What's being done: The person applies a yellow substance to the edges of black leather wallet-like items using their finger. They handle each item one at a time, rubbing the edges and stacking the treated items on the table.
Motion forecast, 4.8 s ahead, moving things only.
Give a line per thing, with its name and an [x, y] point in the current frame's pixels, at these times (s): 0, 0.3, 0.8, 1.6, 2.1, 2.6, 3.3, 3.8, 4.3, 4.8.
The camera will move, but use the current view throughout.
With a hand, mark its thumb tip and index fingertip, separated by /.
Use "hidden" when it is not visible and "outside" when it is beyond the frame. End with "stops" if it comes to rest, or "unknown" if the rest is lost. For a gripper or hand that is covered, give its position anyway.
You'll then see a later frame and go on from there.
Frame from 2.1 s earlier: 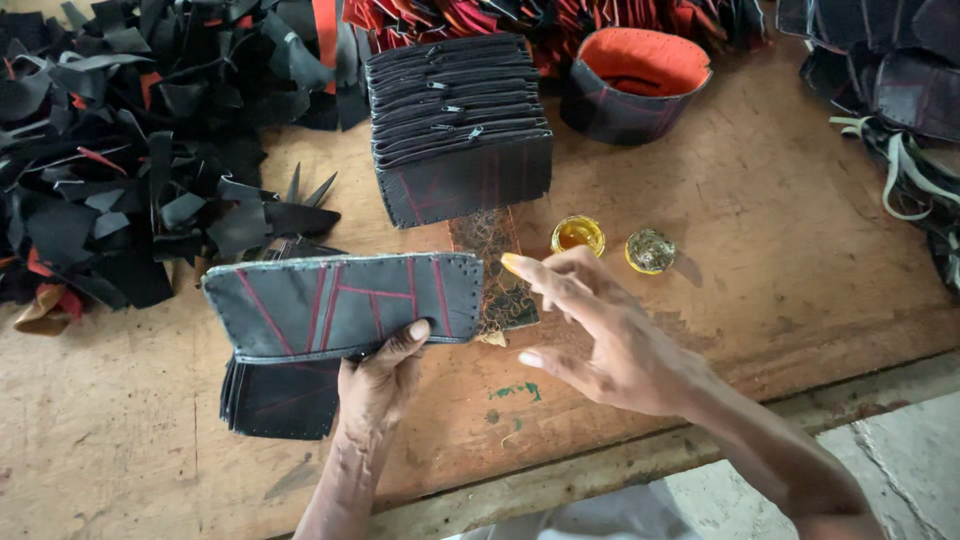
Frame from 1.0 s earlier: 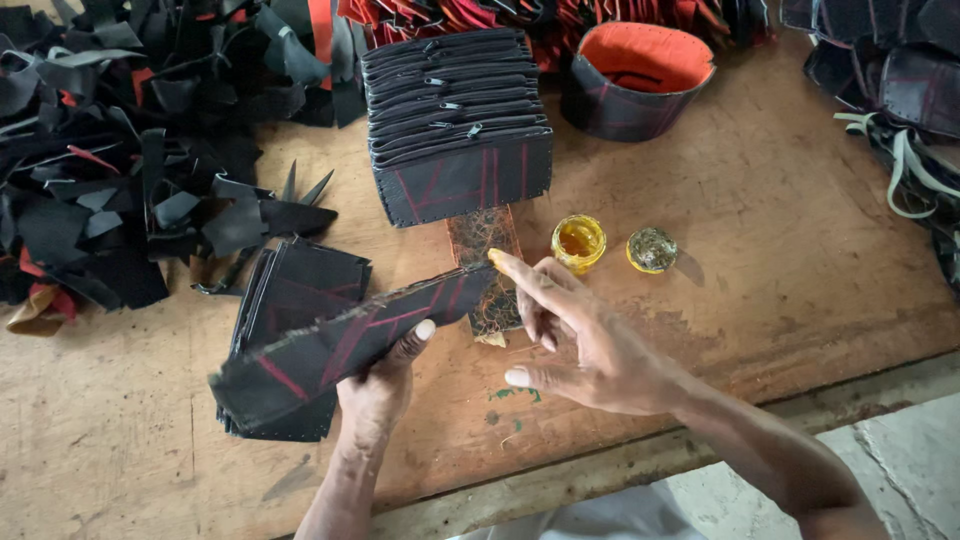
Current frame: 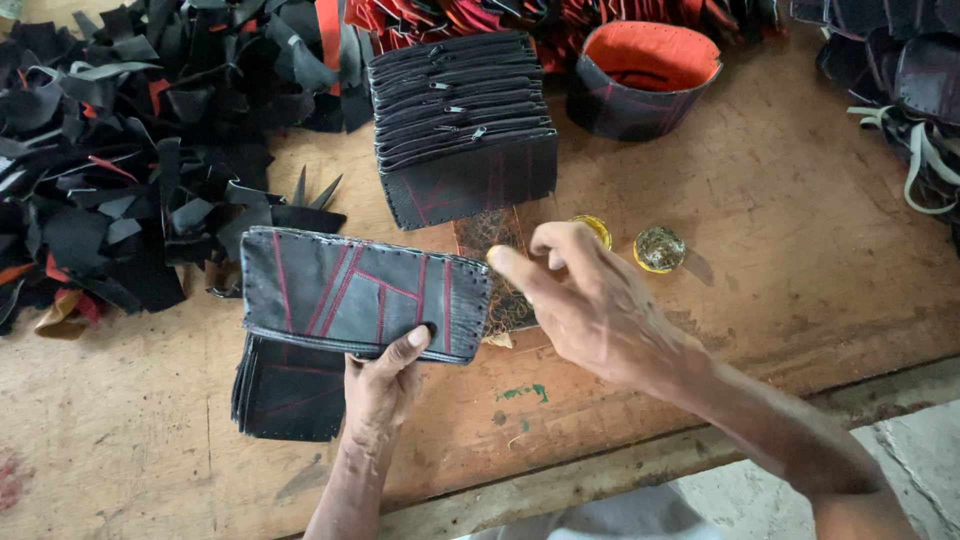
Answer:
black leather wallet with red stitching: [365, 295] [377, 292] [387, 297] [391, 289] [383, 291] [386, 296] [423, 290] [432, 283] stops
left hand: [418, 332]/[391, 297] [409, 333]/[394, 290] [414, 345]/[400, 297] [399, 322]/[412, 290] [394, 317]/[408, 291] [407, 332]/[400, 291] [438, 319]/[436, 288] [443, 313]/[446, 284] stops
right hand: [540, 288]/[498, 255] [546, 328]/[534, 282] [528, 316]/[495, 276] [494, 351]/[454, 301] [492, 333]/[432, 338] [613, 280]/[583, 237] [628, 301]/[613, 265] [532, 360]/[498, 295] [544, 314]/[496, 309] [540, 314]/[509, 286]

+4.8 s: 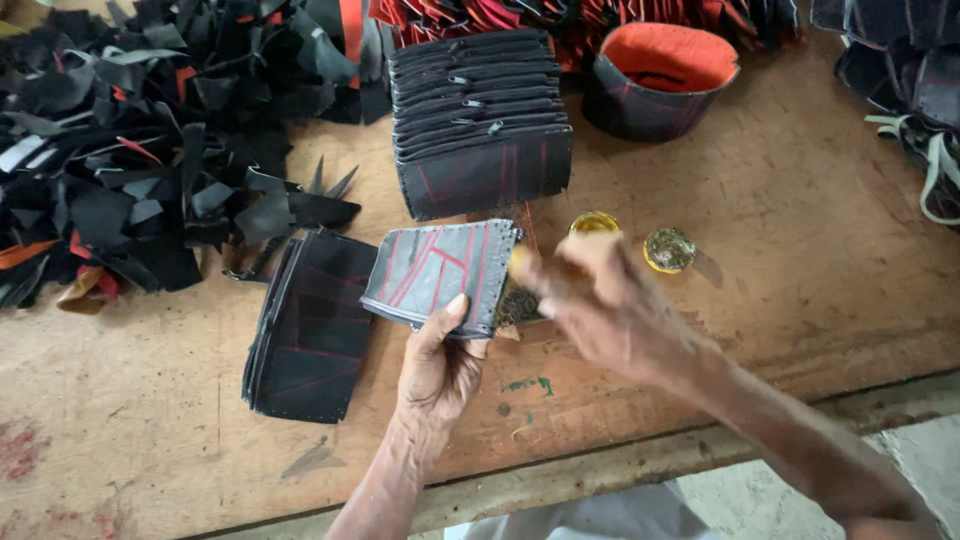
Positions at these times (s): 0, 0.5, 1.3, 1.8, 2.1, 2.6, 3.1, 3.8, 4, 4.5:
black leather wallet with red stitching: [441, 278] [437, 283] [420, 281] [416, 282] [415, 279] [413, 280] [411, 279] [406, 273] [366, 337] [375, 386]
left hand: [456, 304]/[461, 273] [467, 317]/[466, 285] [470, 320]/[445, 279] [469, 320]/[440, 280] [466, 319]/[442, 285] [459, 315]/[434, 280] [454, 311]/[437, 276] [451, 314]/[447, 290] [403, 314]/[428, 299] [384, 328]/[391, 352]
right hand: [549, 309]/[520, 278] [572, 305]/[549, 258] [571, 338]/[534, 313] [564, 350]/[524, 326] [566, 337]/[519, 309] [575, 325]/[515, 318] [567, 342]/[507, 332] [637, 275]/[618, 237] [631, 283]/[617, 247] [553, 415]/[523, 326]

